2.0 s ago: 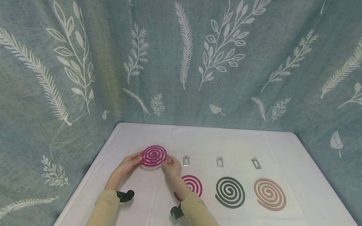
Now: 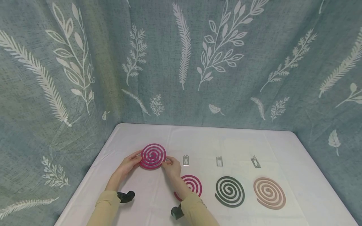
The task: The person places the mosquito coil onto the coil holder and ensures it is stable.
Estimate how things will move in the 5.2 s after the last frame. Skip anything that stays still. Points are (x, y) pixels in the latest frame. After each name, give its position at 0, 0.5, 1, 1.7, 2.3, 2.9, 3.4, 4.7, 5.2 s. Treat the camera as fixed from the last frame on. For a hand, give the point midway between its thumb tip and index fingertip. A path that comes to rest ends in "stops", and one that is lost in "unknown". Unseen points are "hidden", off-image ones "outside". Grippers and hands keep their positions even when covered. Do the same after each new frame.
left hand: (137, 152) (137, 153) (136, 153) (127, 155) (126, 141) (133, 138) (138, 138) (152, 143) (159, 149)
right hand: (158, 159) (158, 159) (158, 159) (159, 160) (160, 162) (163, 160) (169, 159) (190, 160) (194, 163)

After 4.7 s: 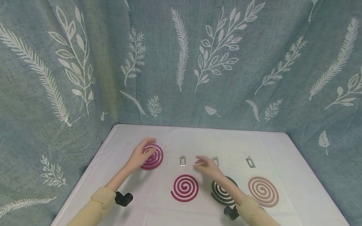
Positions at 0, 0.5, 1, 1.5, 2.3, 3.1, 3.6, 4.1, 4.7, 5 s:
left hand: (150, 143) (157, 149) (167, 160) (171, 168) (170, 180) (171, 183) (171, 182) (170, 180) stops
right hand: (187, 160) (191, 163) (193, 165) (193, 168) (189, 175) (189, 179) stops

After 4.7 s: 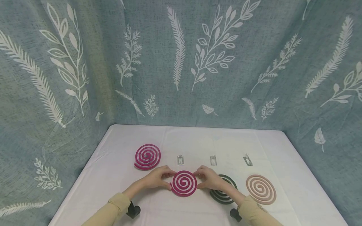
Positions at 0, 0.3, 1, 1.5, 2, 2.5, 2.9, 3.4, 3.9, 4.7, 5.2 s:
magenta spiral mosquito coil: (184, 183) (184, 183) (184, 182) (183, 179) (184, 177) (185, 172) (184, 168) (184, 164) (183, 159) (182, 156) (182, 154)
left hand: (168, 179) (168, 178) (168, 176) (167, 174) (167, 173) (168, 168) (167, 165) (166, 161) (166, 158) (166, 155) (165, 154)
right hand: (186, 179) (186, 179) (186, 178) (186, 175) (186, 173) (188, 169) (188, 166) (189, 162) (188, 158) (186, 156) (186, 154)

